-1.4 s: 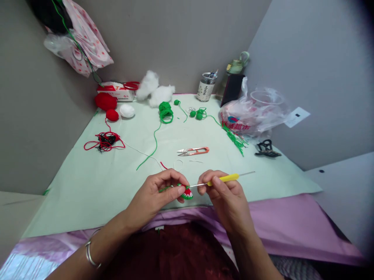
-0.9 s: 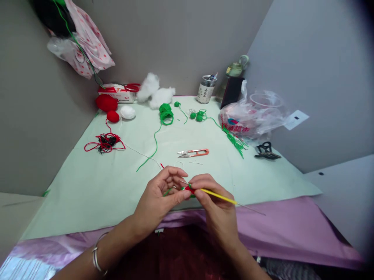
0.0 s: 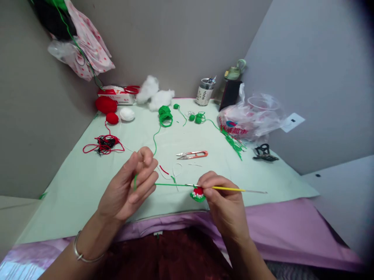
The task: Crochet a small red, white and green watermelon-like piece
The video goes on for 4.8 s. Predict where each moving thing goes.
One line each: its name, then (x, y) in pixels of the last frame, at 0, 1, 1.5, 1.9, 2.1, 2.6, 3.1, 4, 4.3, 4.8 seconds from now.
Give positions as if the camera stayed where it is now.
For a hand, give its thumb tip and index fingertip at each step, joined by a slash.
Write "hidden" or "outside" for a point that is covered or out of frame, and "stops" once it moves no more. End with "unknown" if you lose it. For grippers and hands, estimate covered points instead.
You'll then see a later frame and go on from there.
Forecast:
yellow-handled crochet hook: (226, 189) (220, 219) (215, 220) (182, 197) (173, 190) (190, 236) (202, 254) (193, 236) (193, 235) (206, 232)
red, white and green crochet piece: (198, 194) (190, 181) (180, 189) (177, 185) (176, 184) (173, 180) (172, 181) (179, 179) (179, 179) (183, 181)
left hand: (143, 153)/(149, 167) (193, 182)/(189, 171) (191, 192)/(191, 181) (183, 195)/(177, 184) (182, 193)/(175, 180) (170, 183)/(168, 176) (166, 187)/(169, 179) (177, 179)/(171, 172) (175, 180)/(171, 176) (183, 185)/(178, 174)
right hand: (203, 188)/(205, 189) (197, 191)/(185, 184) (187, 195)/(176, 194) unknown

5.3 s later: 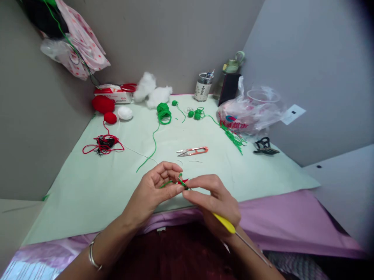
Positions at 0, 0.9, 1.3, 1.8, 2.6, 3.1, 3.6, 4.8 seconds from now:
yellow-handled crochet hook: (221, 220) (228, 218) (231, 208) (227, 188) (227, 185) (224, 183) (233, 206) (221, 185)
red, white and green crochet piece: (182, 183) (180, 183) (178, 183) (182, 185) (185, 189) (184, 189) (184, 187) (191, 187)
left hand: (185, 184)/(181, 172) (178, 184)/(182, 172) (176, 184)/(184, 175) (183, 187)/(184, 179) (186, 186)/(186, 185) (185, 186)/(186, 188) (186, 185)/(185, 180) (176, 181)/(178, 187)
right hand: (195, 199)/(180, 194) (199, 199)/(186, 197) (202, 197)/(192, 196) (207, 183)/(200, 184) (208, 181)/(202, 184) (208, 179)/(202, 182) (204, 194)/(196, 189) (195, 181)/(195, 184)

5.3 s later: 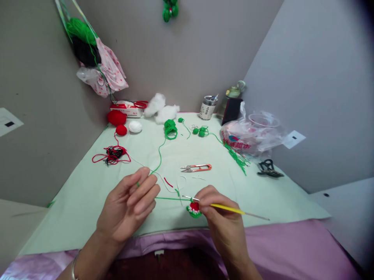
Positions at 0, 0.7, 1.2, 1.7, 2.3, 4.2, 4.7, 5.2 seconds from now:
yellow-handled crochet hook: (226, 208) (218, 224) (222, 239) (226, 217) (214, 251) (211, 261) (204, 255) (233, 243)
red, white and green crochet piece: (195, 209) (190, 201) (191, 200) (190, 198) (187, 199) (185, 197) (189, 199) (188, 200)
left hand: (142, 170)/(135, 191) (192, 201)/(187, 183) (189, 200)/(183, 187) (190, 199)/(179, 191) (186, 199)/(180, 194) (183, 199)/(177, 196) (189, 199)/(182, 191) (189, 202)/(183, 182)
right hand: (198, 205)/(199, 207) (197, 208)/(190, 202) (200, 212)/(191, 207) (205, 203)/(199, 200) (194, 215)/(182, 213) (191, 225)/(180, 225) (191, 218)/(181, 219) (210, 223)/(195, 214)

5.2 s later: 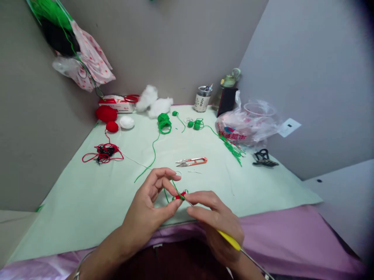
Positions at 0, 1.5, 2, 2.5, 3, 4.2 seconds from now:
yellow-handled crochet hook: (226, 236) (222, 203) (225, 206) (222, 217) (225, 204) (221, 215)
left hand: (182, 196)/(175, 177) (176, 194)/(180, 181) (184, 195)/(176, 189) (181, 193)/(175, 189) (183, 192)/(176, 189) (190, 196)/(181, 193)
right hand: (203, 217)/(186, 210) (203, 199)/(195, 199) (205, 202)/(198, 199) (199, 207)/(189, 203) (205, 199)/(198, 196) (199, 203)/(190, 198)

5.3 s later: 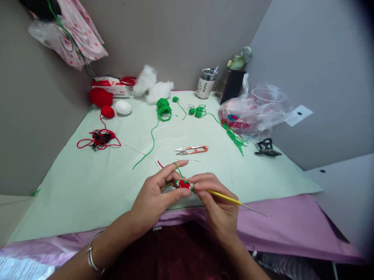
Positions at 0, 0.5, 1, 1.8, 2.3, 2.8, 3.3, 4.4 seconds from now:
yellow-handled crochet hook: (223, 197) (225, 194) (216, 234) (222, 238) (203, 241) (228, 226) (210, 231) (232, 208)
left hand: (194, 189)/(188, 162) (188, 188)/(189, 167) (188, 186)/(186, 161) (179, 182)/(176, 157) (181, 181)/(174, 155) (185, 182)/(181, 158) (190, 192)/(190, 165) (184, 183)/(183, 157)
right hand: (196, 187)/(192, 188) (198, 186)/(193, 186) (193, 203)/(185, 199) (199, 210)/(188, 196) (187, 202)/(174, 201) (199, 198)/(185, 196) (190, 203)/(180, 198) (204, 196)/(194, 195)

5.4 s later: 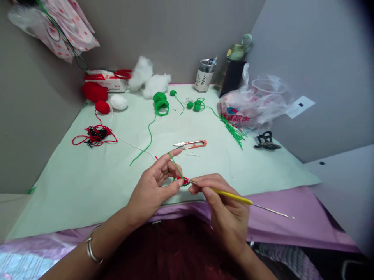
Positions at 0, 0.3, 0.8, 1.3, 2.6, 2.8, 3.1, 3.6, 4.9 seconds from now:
yellow-handled crochet hook: (231, 196) (233, 195) (231, 188) (232, 188) (226, 204) (227, 202) (220, 229) (221, 230) (223, 222)
left hand: (185, 179)/(183, 151) (187, 177)/(185, 153) (183, 179)/(184, 156) (186, 179)/(185, 156) (193, 183)/(183, 152) (193, 183)/(182, 150) (186, 177)/(177, 148) (183, 178)/(174, 151) (192, 186)/(187, 156)
right hand: (204, 187)/(196, 186) (205, 186)/(198, 186) (207, 183)/(200, 183) (207, 182)/(201, 181) (198, 187)/(191, 184) (200, 186)/(192, 184) (198, 202)/(190, 192) stops

